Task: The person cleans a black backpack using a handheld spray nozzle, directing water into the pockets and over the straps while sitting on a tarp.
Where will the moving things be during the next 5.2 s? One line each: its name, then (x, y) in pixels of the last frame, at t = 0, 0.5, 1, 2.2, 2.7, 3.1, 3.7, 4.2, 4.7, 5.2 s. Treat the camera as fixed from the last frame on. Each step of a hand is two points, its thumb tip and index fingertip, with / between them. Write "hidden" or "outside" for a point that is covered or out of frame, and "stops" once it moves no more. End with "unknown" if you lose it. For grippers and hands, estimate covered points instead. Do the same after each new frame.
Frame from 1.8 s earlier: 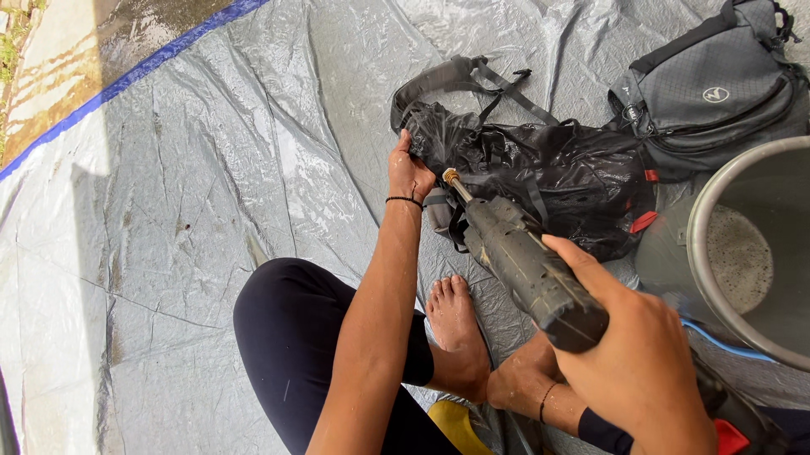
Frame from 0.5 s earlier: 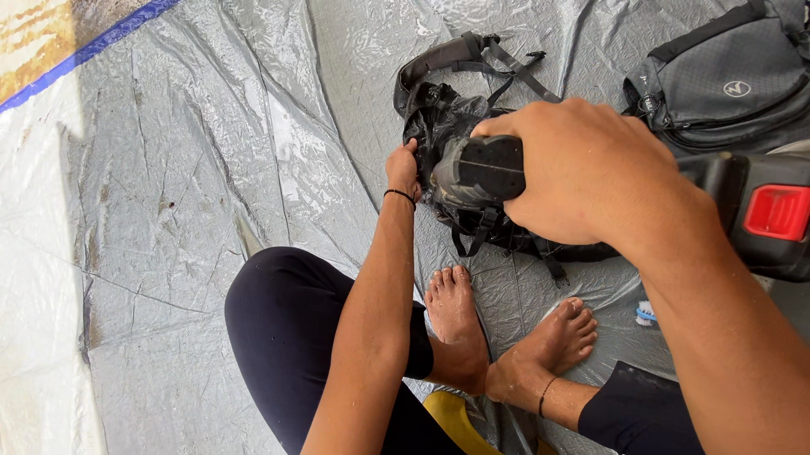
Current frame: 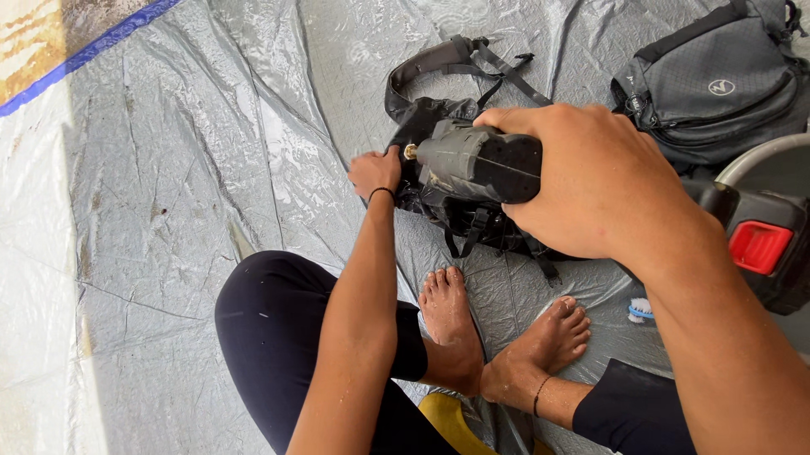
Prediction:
black backpack: (475, 222) (481, 229) (519, 133) (519, 147) (521, 142) (525, 137) (518, 134) (525, 140) (520, 145) (521, 148)
cordless pressure spray gun: (475, 162) (513, 176) (545, 195) (555, 234) (544, 220) (533, 196) (567, 207) (579, 225) (595, 255) (581, 251)
left hand: (397, 146)/(388, 162) (397, 135)/(384, 119) (407, 121)/(403, 135) (393, 101)/(400, 114) (398, 106)/(402, 110) (397, 102)/(408, 108) (404, 81)/(412, 95) (411, 74)/(416, 96) (404, 90)/(411, 99) (394, 128)/(412, 119)
right hand: (517, 187)/(470, 133) (553, 207)/(506, 137) (580, 244)/(548, 154) (588, 285)/(570, 188) (589, 283)/(554, 180) (551, 247)/(547, 164) (582, 268)/(580, 175) (599, 283)/(594, 185) (618, 313)/(607, 203) (611, 308)/(595, 208)

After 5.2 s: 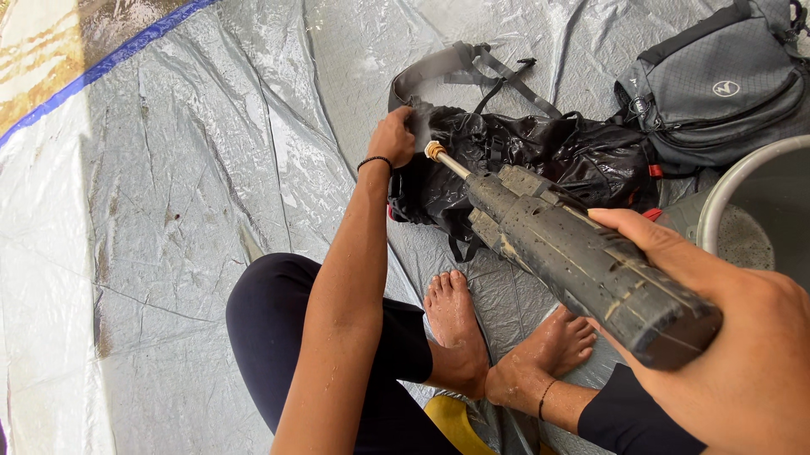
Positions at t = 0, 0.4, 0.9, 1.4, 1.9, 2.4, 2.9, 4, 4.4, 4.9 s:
cordless pressure spray gun: (580, 259) (563, 240) (566, 220) (544, 253) (532, 264) (536, 265) (572, 247) (608, 234) (602, 242) (587, 260)
left hand: (398, 136)/(416, 127) (392, 146)/(409, 114) (396, 143)/(415, 118) (401, 135)/(410, 123) (376, 168)/(383, 171) (414, 149)/(407, 159) (377, 172)/(376, 155) (441, 195)/(432, 191) (397, 154)/(398, 162) (397, 157)/(399, 160)
right hand: (611, 316)/(593, 216) (583, 301)/(578, 199) (582, 281)/(579, 192) (571, 303)/(548, 211) (579, 308)/(536, 218) (585, 310)/(537, 223) (597, 302)/(580, 210) (621, 289)/(625, 201) (617, 299)/(615, 209) (606, 318)/(592, 221)

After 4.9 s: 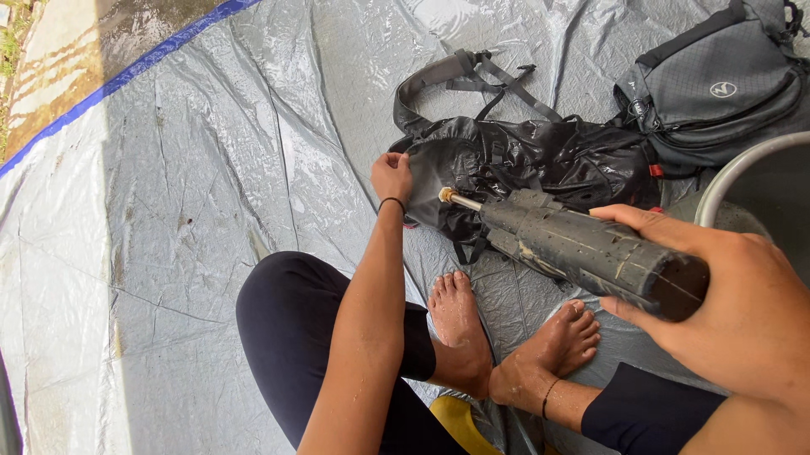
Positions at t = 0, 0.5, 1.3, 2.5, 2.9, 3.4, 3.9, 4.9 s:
cordless pressure spray gun: (589, 250) (594, 244) (537, 269) (596, 253) (554, 239) (545, 217) (544, 215) (553, 210)
left hand: (404, 159)/(406, 163) (441, 187)/(435, 192) (404, 163)/(407, 177) (497, 210)/(502, 187) (540, 229)/(534, 202) (422, 177)/(422, 173) (421, 165)/(416, 163) (430, 149)/(426, 157)
right hand: (608, 307)/(592, 212) (616, 298)/(601, 208) (578, 302)/(537, 255) (629, 313)/(609, 223) (584, 289)/(561, 211) (562, 267)/(557, 201) (563, 267)/(555, 201) (572, 257)/(562, 192)

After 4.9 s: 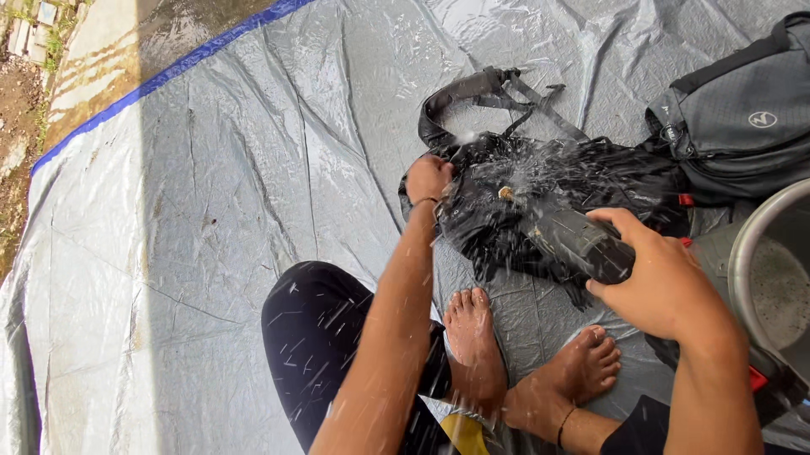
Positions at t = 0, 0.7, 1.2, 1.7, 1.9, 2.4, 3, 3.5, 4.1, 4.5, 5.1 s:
black backpack: (547, 187) (544, 182) (541, 179) (546, 179) (544, 183) (540, 178) (543, 185) (535, 207) (537, 209) (537, 197) (536, 205)
cordless pressure spray gun: (577, 240) (575, 247) (571, 258) (532, 243) (574, 249) (596, 239) (582, 253) (680, 244) (706, 250) (633, 287) (773, 310)
left hand: (451, 165)/(447, 173) (474, 211)/(455, 184) (503, 213)/(486, 201) (501, 210)/(503, 207) (507, 216)/(506, 197) (532, 226)/(513, 199) (434, 197)/(433, 197) (452, 198)/(450, 206) (461, 204)/(454, 207) (451, 186)/(442, 189) (452, 167)/(446, 147)
right hand: (596, 290)/(587, 223) (599, 306)/(585, 221) (594, 323)/(583, 225) (555, 303)/(547, 218) (595, 306)/(585, 219) (614, 297)/(621, 221) (598, 312)/(605, 239) (686, 309)/(708, 229) (715, 316)/(738, 235) (655, 352)/(644, 260) (777, 379)/(803, 287)

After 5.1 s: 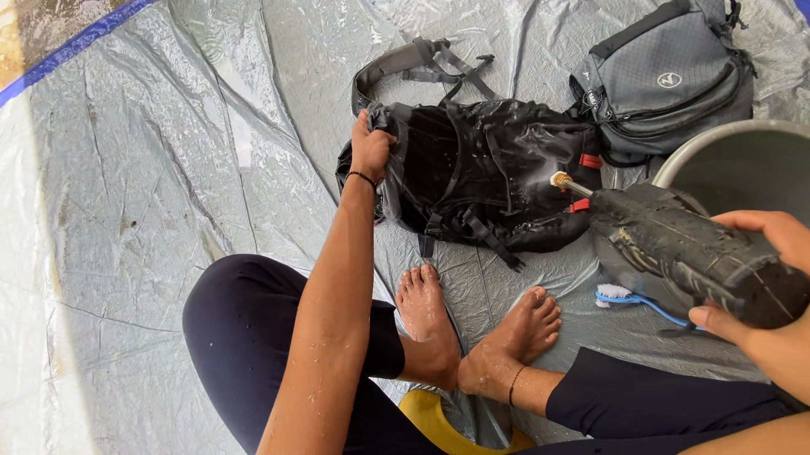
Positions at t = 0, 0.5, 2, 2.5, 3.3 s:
black backpack: (478, 174) (471, 176) (479, 162) (483, 153) (482, 154)
cordless pressure spray gun: (690, 250) (574, 212) (505, 260) (487, 225) (486, 223)
left hand: (392, 140)/(384, 119) (399, 153)/(391, 136) (415, 112)/(408, 115) (416, 134)/(413, 127) (416, 136)/(410, 133)
right hand: (695, 313)/(713, 227) (592, 277)/(593, 193) (515, 325)/(501, 227) (490, 287)/(493, 197) (469, 270)/(498, 192)

